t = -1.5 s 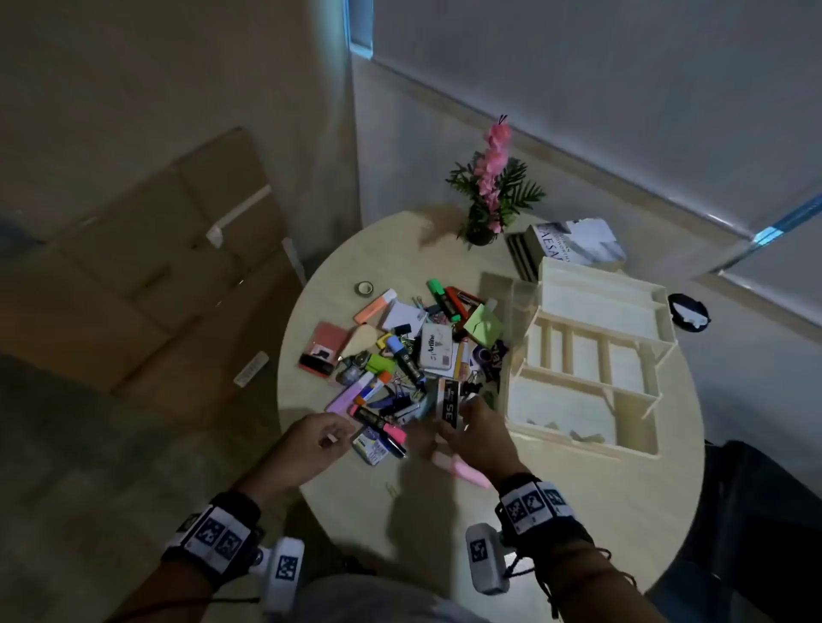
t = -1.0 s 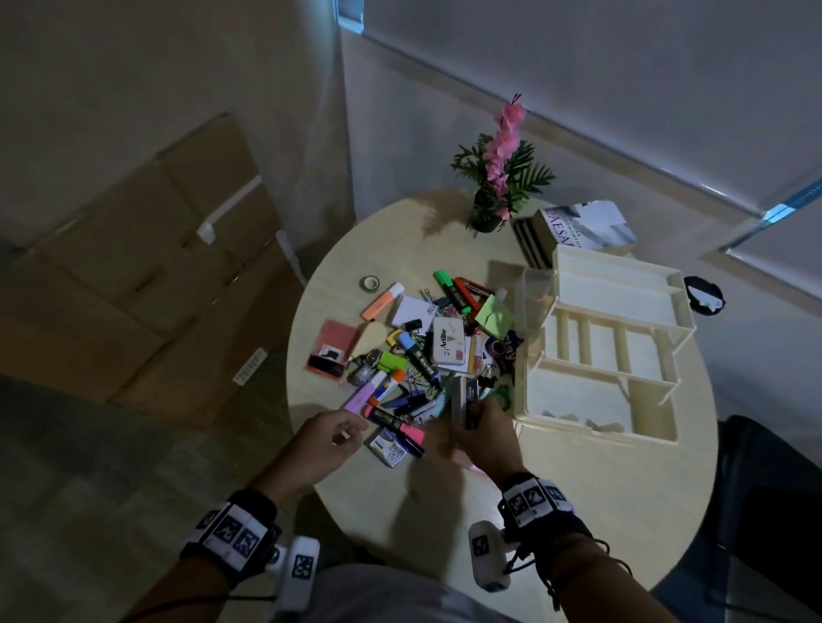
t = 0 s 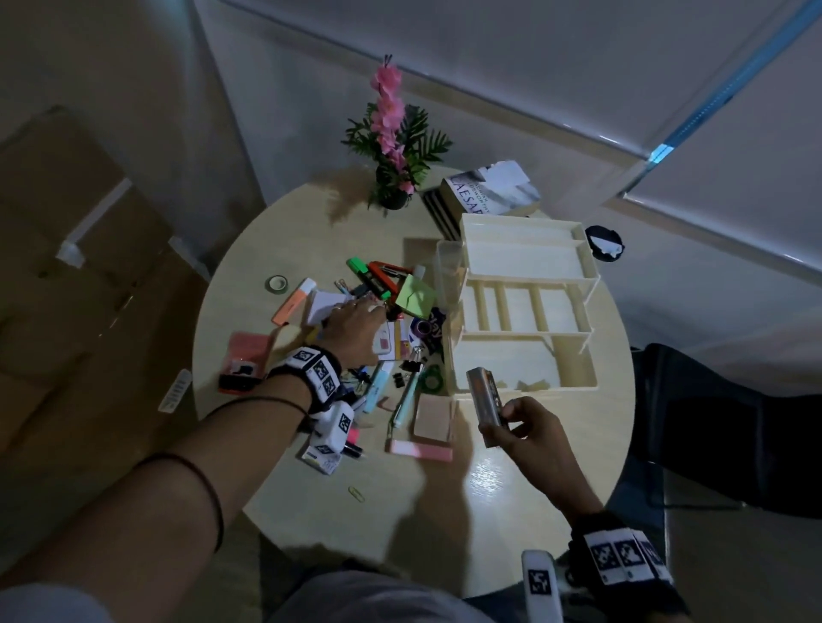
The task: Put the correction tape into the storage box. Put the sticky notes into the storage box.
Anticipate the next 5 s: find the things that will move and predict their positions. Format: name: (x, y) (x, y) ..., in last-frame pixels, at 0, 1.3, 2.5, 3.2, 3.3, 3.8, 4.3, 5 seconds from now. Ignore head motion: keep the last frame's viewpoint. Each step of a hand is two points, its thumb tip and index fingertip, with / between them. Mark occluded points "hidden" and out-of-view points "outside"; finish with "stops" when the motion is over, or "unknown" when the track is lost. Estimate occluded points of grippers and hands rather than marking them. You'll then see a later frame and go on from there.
black and white eraser box: (485, 399) (464, 353) stops
white Artline stamp pad: (381, 337) (455, 376) (542, 354) (546, 350) (546, 348) (544, 356) stops
white notepad with yellow border: (397, 340) (397, 340) (397, 340) (397, 340) (397, 340) (397, 340) (374, 338) (367, 334)
left hand: (377, 362)/(379, 320) (468, 411)/(461, 357) (515, 433)/(512, 386) (522, 430)/(516, 384) (510, 417)/(510, 384) (336, 438)/(348, 430) (264, 389)/(263, 376) (263, 377)/(239, 360)
right hand: (487, 430)/(506, 426) (488, 357)/(486, 359) (528, 380)/(519, 360) (531, 367)/(522, 372) (535, 366)/(526, 362) (420, 370)/(414, 372) (378, 367)/(382, 340) (358, 360)/(363, 316)

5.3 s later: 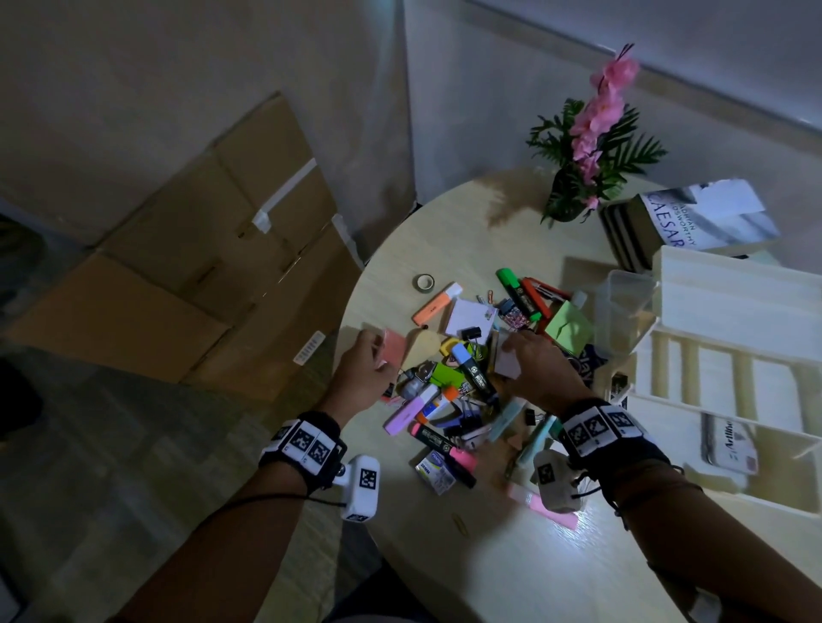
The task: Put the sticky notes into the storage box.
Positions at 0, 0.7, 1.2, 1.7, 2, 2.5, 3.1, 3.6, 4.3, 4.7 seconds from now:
red sticky note pack with black end: (389, 351) (508, 378) (539, 371) (572, 479) (574, 487) (592, 479) (676, 505) (678, 449) hidden hidden
white notepad with yellow border: (507, 357) (518, 396) (536, 405) (584, 441) (584, 448) (619, 452) (698, 476) (685, 434) hidden hidden
pale lavender sticky note pad: (470, 320) (470, 320) (470, 320) (479, 321) (481, 320) (592, 417) (704, 461) (689, 426) (668, 421) (670, 423)
left hand: (390, 364)/(385, 349) (504, 375)/(521, 376) (523, 374)/(525, 390) (476, 318)/(487, 298) (482, 310)/(488, 303) (575, 411)/(560, 394) (694, 457)/(667, 448) (633, 478)/(642, 458) (639, 488)/(641, 463) (623, 449)/(637, 436)
right hand: (494, 381)/(505, 352) (492, 419)/(499, 422) (551, 412)/(550, 410) (598, 446)/(595, 441) (600, 453)/(598, 447) (635, 451)/(623, 445) (724, 464)/(697, 461) (701, 420)/(693, 423) (647, 433)/(693, 426) (641, 415)/(693, 421)

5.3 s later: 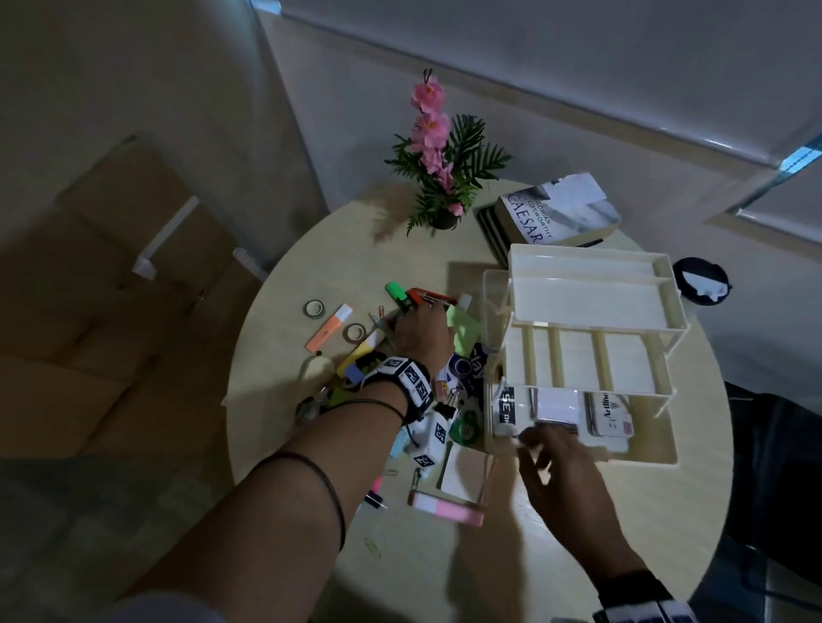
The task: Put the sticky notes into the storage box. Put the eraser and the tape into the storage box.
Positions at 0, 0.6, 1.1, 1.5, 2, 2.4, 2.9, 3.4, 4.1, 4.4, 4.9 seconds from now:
light green square sticky notes: (462, 329) (452, 331) (417, 396) (400, 395) (390, 419) (400, 425) (428, 472) (473, 494) (569, 437) (555, 415) (557, 413)
off-white square sticky note pad: (465, 473) (465, 469) (465, 464) (461, 463) (456, 483) (441, 434) (450, 458) (478, 457) (581, 414) (555, 399) (555, 400)
left hand: (455, 327)/(440, 319) (442, 326)/(439, 326) (401, 387)/(405, 374) (399, 411)/(388, 388) (378, 444)/(379, 413) (398, 466)/(403, 420) (447, 515)/(440, 444) (454, 463)/(441, 435) (548, 478)/(548, 448) (536, 484)/(545, 455) (532, 478)/(543, 450)
right hand: (522, 461)/(520, 448) (452, 469)/(497, 478) (439, 483)/(476, 482) (414, 494)/(488, 477) (456, 500)/(464, 500) (451, 439)/(438, 442) (460, 453)/(456, 487) (485, 467)/(499, 486) (598, 417)/(595, 429) (576, 392)/(572, 409) (577, 397)/(579, 418)

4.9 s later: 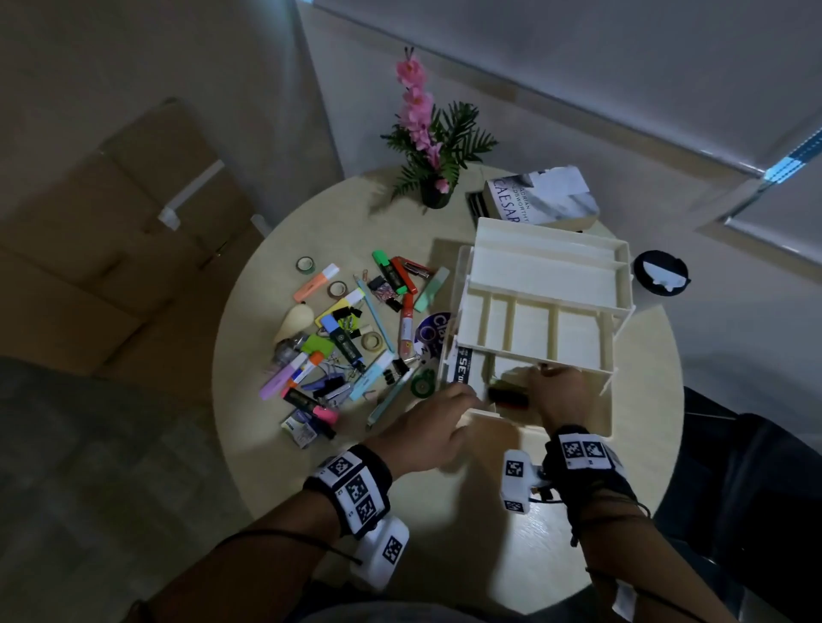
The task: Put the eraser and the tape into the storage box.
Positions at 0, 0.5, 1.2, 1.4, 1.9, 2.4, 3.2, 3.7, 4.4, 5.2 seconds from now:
light green square sticky notes: (510, 382) (500, 381) (483, 379) (483, 379) (483, 379) (483, 379) hidden hidden hidden hidden
small lime green sticky notes: (317, 346) (329, 347) (350, 358) (356, 361) (374, 370) (410, 372) (519, 366) stops
beige teardrop-shaped item: (294, 322) (294, 322) (294, 322) (295, 321) (297, 316) (340, 339) (430, 387) (467, 392) (592, 399) (582, 396)
left hand: (466, 424)/(482, 403) (328, 357)/(321, 335) (322, 339)/(317, 339) (325, 327)/(320, 333) (296, 328)/(287, 316) (297, 310)/(301, 303) (422, 393)/(419, 393) (453, 400)/(458, 390) (563, 416)/(574, 407) (558, 403)/(573, 397)
right hand: (531, 368)/(530, 388) (427, 377)/(427, 394) (388, 410)/(388, 407) (362, 377)/(363, 366) (375, 368)/(371, 374) (404, 381)/(403, 376) (516, 373)/(517, 376) (531, 376)/(518, 381) (597, 402)/(604, 394) (589, 428)/(582, 428)

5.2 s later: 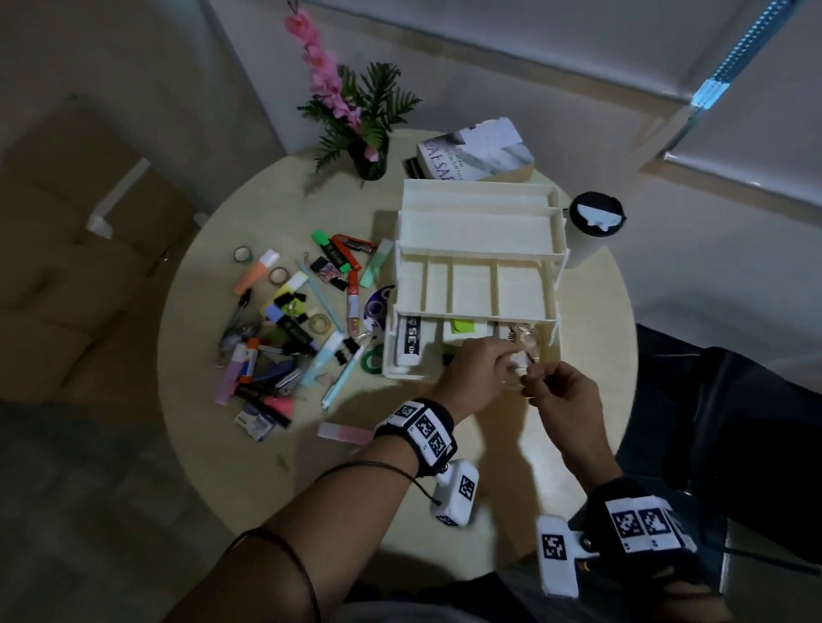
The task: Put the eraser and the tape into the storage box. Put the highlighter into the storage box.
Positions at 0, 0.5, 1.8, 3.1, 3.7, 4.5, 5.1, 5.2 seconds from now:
green correction tape: (372, 361) hidden (364, 382) (511, 347) (501, 343) (507, 346) stops
pastel pink highlighter: (345, 434) (345, 434) (345, 434) (401, 383) (391, 377) (427, 323) (522, 223) (513, 223)
left hand: (504, 358)/(518, 350) (304, 383)/(318, 379) (352, 349)/(364, 349) (386, 393)/(388, 389) (380, 388)/(384, 388) (410, 330)/(419, 309) (392, 333)/(398, 314) (378, 343)/(383, 326)
right hand: (535, 379)/(528, 379) (344, 374)/(326, 360) (339, 410)/(360, 373) (513, 349)/(529, 346) (496, 338)/(517, 341) (443, 328)/(444, 308) (537, 215)/(544, 216) (527, 215)/(538, 220)

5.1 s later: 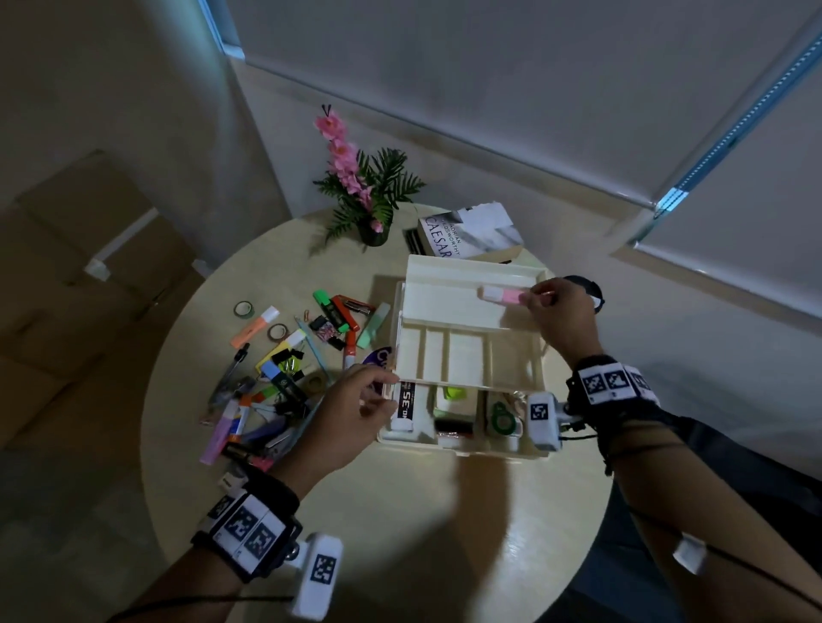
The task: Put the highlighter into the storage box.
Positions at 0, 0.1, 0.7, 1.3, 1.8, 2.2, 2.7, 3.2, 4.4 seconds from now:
red stapler: (351, 308) (351, 308) (351, 308) (351, 308) (344, 303) (348, 309) (310, 389) (378, 447) (479, 462)
left hand: (392, 402)/(399, 384) (377, 411)/(383, 395) (325, 435)/(329, 423) (234, 451)/(244, 443) (172, 463)/(187, 458) (207, 455)/(219, 447) (259, 426)/(246, 435) (252, 428)/(232, 438) (430, 387)/(419, 423)
right hand: (527, 296)/(533, 297) (518, 295)/(527, 299) (489, 303)/(513, 315) (322, 300)/(340, 289) (344, 315)/(362, 306) (342, 313)/(356, 311) (316, 379)/(328, 385) (388, 435)/(388, 439) (489, 447)/(484, 456)

